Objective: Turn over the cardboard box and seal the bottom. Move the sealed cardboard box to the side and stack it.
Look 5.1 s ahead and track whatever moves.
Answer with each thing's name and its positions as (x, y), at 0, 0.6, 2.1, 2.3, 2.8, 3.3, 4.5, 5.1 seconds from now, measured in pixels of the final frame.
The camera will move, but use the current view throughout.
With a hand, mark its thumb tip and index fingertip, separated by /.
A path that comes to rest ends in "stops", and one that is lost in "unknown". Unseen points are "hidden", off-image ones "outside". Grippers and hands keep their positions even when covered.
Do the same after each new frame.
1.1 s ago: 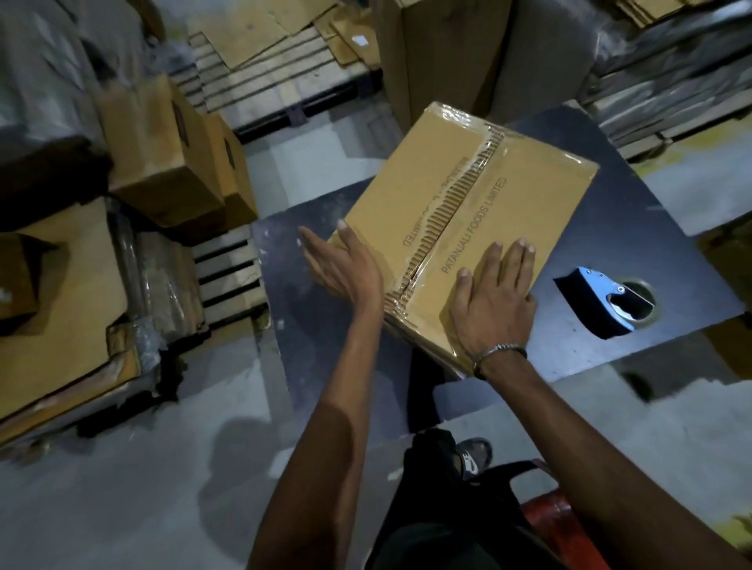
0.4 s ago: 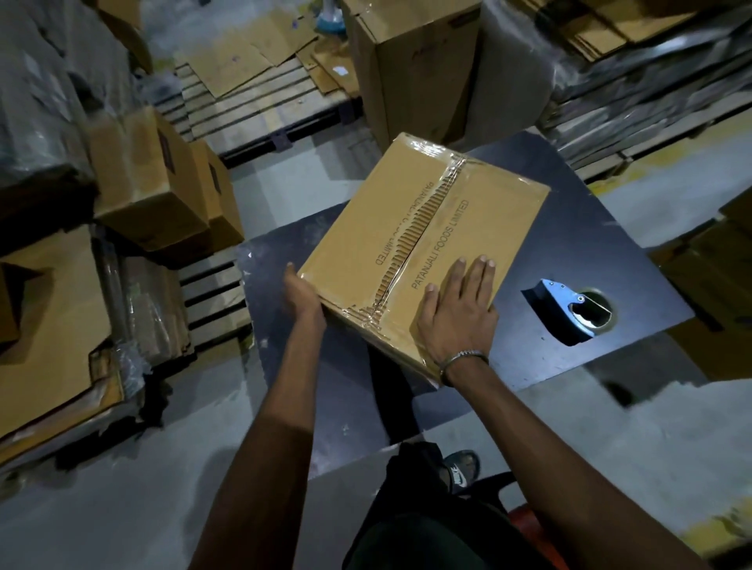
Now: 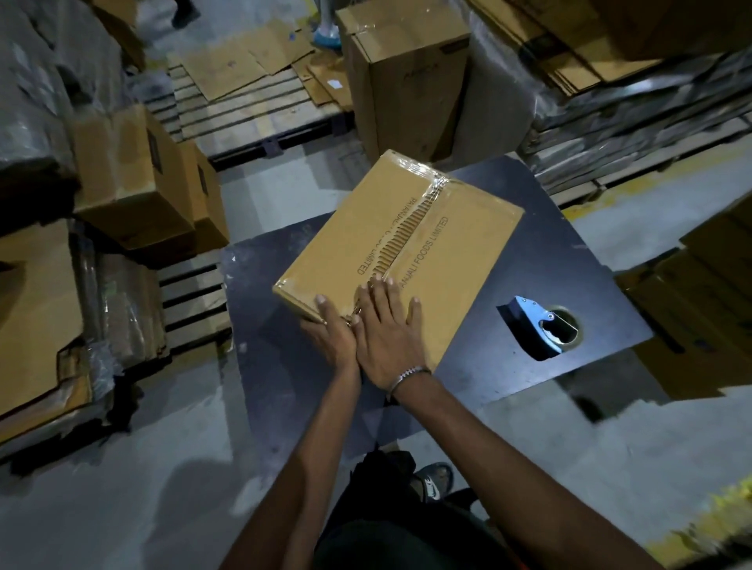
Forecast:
brown Patanjali Foods cardboard box: (399, 253) (394, 254) (376, 259) (380, 249) (570, 151) outside outside outside
left hand: (318, 294)/(308, 311) (316, 286)/(310, 295) (303, 256)/(296, 260) (301, 245)/(295, 247) (483, 142)/(453, 130) outside outside outside
right hand: (359, 319)/(372, 287) (419, 196)/(457, 169) (477, 232)/(471, 256) (481, 218)/(474, 247) (720, 162)/(721, 176) outside outside outside

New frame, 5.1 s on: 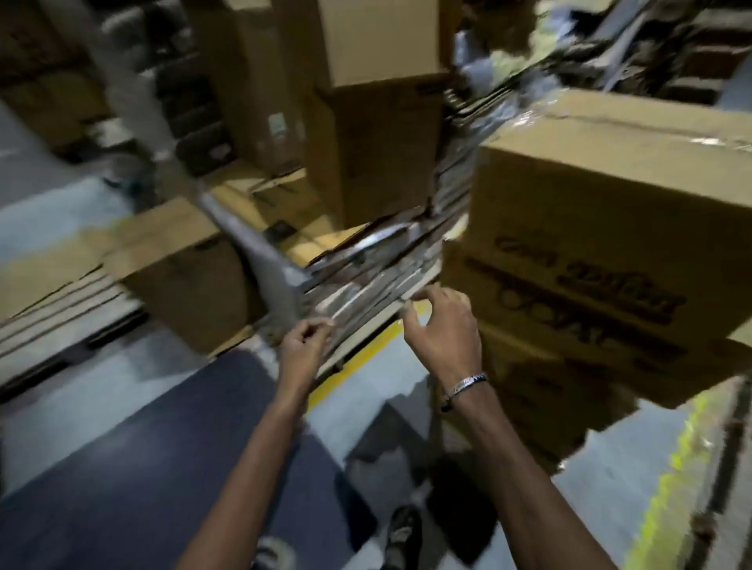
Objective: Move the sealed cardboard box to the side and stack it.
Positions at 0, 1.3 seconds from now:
blue tape dispenser: (270, 557) (238, 475)
left hand: (331, 329)/(337, 329) outside
right hand: (409, 304)/(414, 301) (212, 503)/(225, 493)

